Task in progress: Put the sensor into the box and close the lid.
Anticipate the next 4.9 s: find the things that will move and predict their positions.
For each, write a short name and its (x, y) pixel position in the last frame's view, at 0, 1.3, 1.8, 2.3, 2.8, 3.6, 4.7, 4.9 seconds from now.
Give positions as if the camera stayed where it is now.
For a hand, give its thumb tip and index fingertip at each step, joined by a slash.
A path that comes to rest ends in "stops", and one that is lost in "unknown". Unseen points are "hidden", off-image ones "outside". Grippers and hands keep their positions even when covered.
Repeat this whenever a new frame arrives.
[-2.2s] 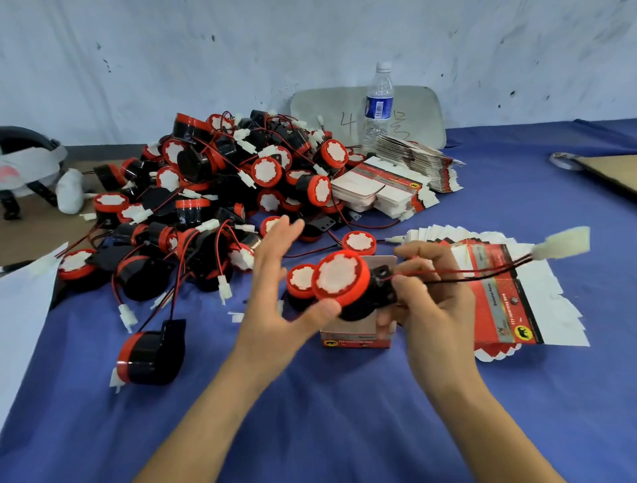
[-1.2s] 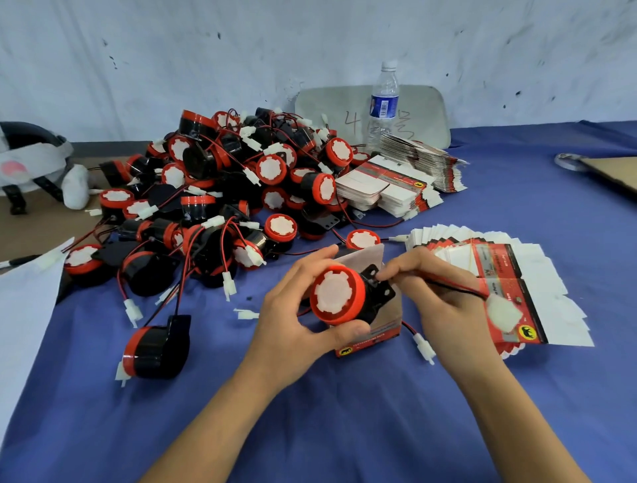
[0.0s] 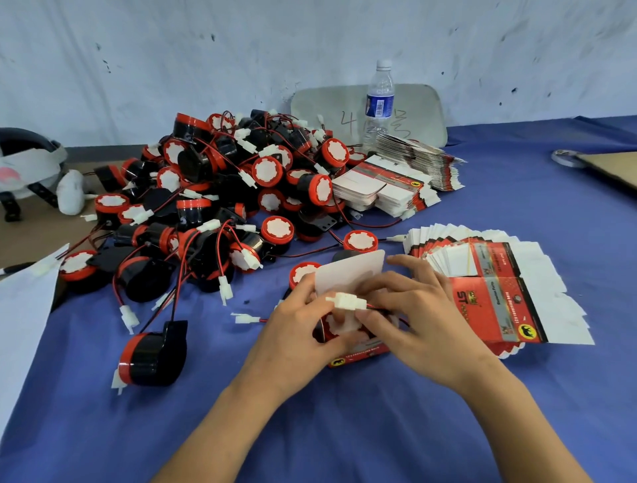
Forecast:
red and black wired sensor: (340, 322) (361, 332) (360, 330) (361, 330) (362, 331) (365, 331) stops
red and white packaging box: (354, 324) (376, 331) (374, 328) (370, 328) (368, 328) (371, 326) (376, 327) (376, 328)
left hand: (373, 335)/(354, 310) (370, 326)/(374, 295) (366, 336)/(369, 287) (367, 337)/(367, 286) (371, 342)/(370, 284) (372, 340)/(369, 287) (377, 340)/(376, 289) (377, 344)/(374, 288)
right hand: (354, 307)/(355, 315) (379, 269)/(389, 219) (380, 281)/(402, 276) (386, 306)/(395, 308) (391, 300)/(393, 313) (395, 311)/(390, 320) (392, 312)/(394, 318) (388, 319)/(391, 338)

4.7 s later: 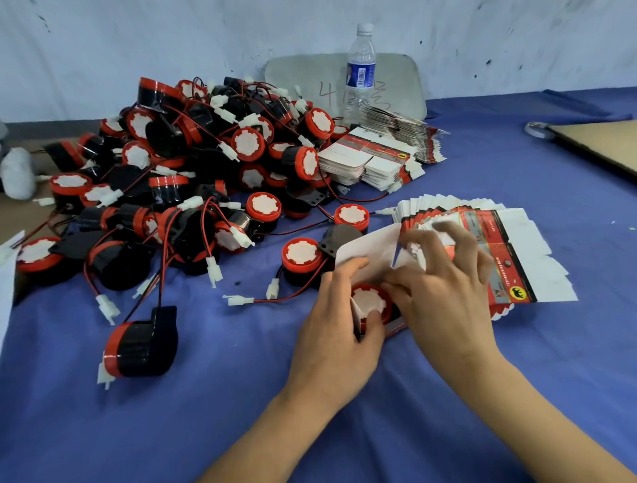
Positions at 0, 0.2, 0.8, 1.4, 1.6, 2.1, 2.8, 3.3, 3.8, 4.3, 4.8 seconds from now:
red and white packaging box: (376, 299) (377, 300) (372, 295) (372, 299) (371, 299) (380, 294) (379, 294) (370, 294) (364, 292) (364, 290) (366, 296)
left hand: (378, 312)/(378, 260) (380, 315)/(376, 260) (356, 307)/(373, 244) (358, 297)/(388, 270) (360, 295)/(347, 246) (372, 307)/(399, 291) (379, 309)/(378, 303) (350, 296)/(354, 280) (342, 291)/(350, 289) (345, 297)/(346, 296) (365, 312)/(373, 282)
right hand: (390, 283)/(393, 289) (388, 290)/(390, 309) (405, 273)/(396, 242) (379, 296)/(376, 255) (384, 292)/(378, 270) (387, 277)/(375, 257) (377, 287)/(377, 280) (373, 295)/(376, 291) (372, 316)/(363, 288) (375, 316)/(362, 293) (371, 312)/(371, 273)

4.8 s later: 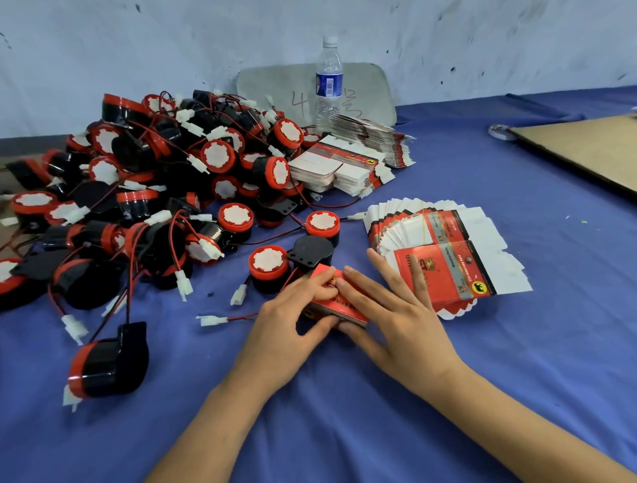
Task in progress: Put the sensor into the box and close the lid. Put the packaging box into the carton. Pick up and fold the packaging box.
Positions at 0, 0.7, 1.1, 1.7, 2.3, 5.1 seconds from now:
red and white packaging box: (336, 300) (341, 308) (421, 361) hidden hidden hidden
red and white packaging box: (453, 271) (453, 271) (453, 271) (453, 271) (432, 274) (342, 289)
left hand: (336, 316)/(342, 286) (348, 293)/(330, 255) (398, 346)/(382, 288) (345, 307)/(371, 290) (373, 320)/(373, 285) (347, 293)/(275, 231)
right hand: (341, 316)/(341, 277) (344, 330)/(348, 288) (428, 381)/(443, 319) outside (459, 290)/(426, 249) (385, 253)/(319, 260)

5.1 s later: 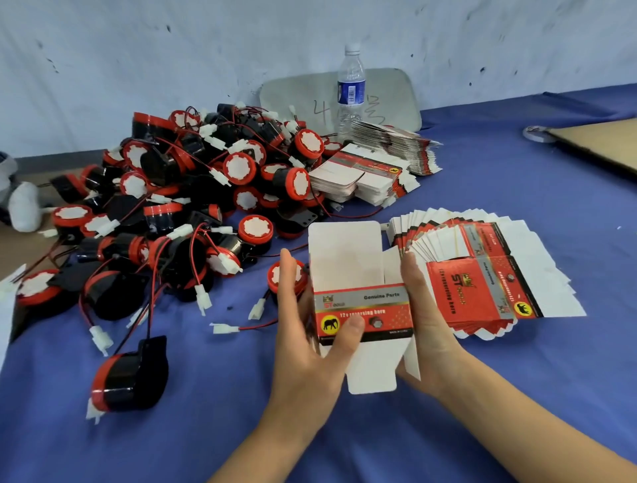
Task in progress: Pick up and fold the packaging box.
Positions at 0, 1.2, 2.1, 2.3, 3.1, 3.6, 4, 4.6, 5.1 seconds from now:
red and white packaging box: (362, 311) (389, 292) (346, 327) (344, 325) (347, 329) (345, 333) (354, 334) (359, 305) (351, 305)
left hand: (367, 315)/(293, 248) (373, 332)/(333, 235) (312, 322)/(303, 274) (306, 316)/(300, 289) (310, 304)/(314, 285) (330, 300)/(330, 324) (347, 304)/(351, 304) (396, 345)/(350, 269) (380, 341)/(352, 274)
right hand: (409, 275)/(338, 278) (414, 273)/(391, 251) (378, 299)/(369, 230) (369, 290)/(365, 235) (363, 276)/(338, 282) (372, 281)/(341, 296) (348, 312)/(327, 269) (370, 273)/(357, 239) (363, 285)/(350, 243)

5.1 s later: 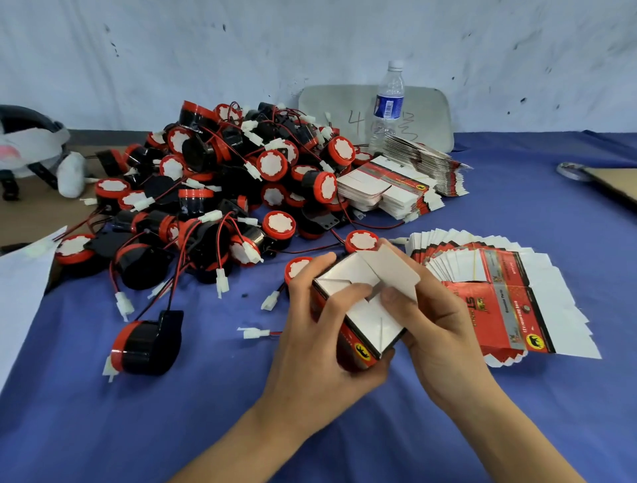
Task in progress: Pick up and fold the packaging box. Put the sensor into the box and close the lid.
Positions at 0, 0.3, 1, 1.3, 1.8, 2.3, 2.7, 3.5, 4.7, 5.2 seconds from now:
red and white packaging box: (363, 309) (362, 314) (373, 321) (377, 323) (377, 278) (395, 288) (442, 251) (370, 331) (370, 331) hidden
red and black wired sensor: hidden hidden hidden hidden hidden hidden (356, 271) (356, 271) (475, 256) hidden
left hand: (386, 349)/(369, 279) (390, 351)/(359, 276) (386, 353)/(358, 255) (388, 357)/(374, 259) (370, 317)/(337, 239) (388, 333)/(361, 253) (380, 333)/(364, 259) (323, 313)/(313, 300) (399, 356)/(406, 326) unknown
right hand: (378, 291)/(372, 249) (379, 294)/(356, 276) (383, 310)/(363, 249) (382, 292)/(367, 255) (408, 272)/(400, 235) (418, 292)/(386, 236) (412, 286)/(508, 180) (418, 284)/(403, 259) (436, 284)/(469, 235) unknown

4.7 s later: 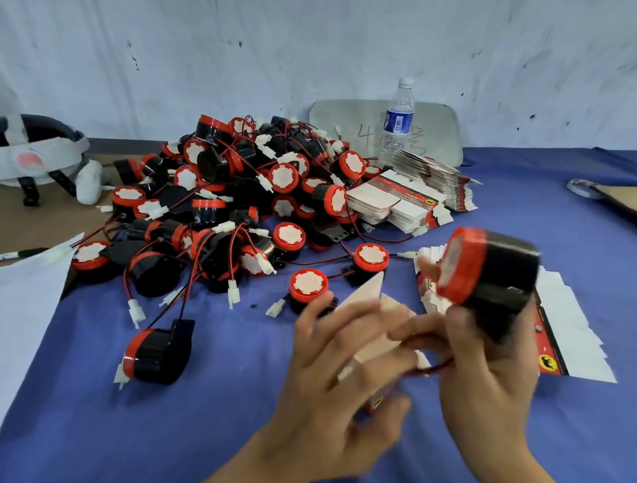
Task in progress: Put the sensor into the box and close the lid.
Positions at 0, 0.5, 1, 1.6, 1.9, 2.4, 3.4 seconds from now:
red and black wired sensor: (488, 276) hidden hidden (377, 342) (364, 326) (370, 343) (371, 353)

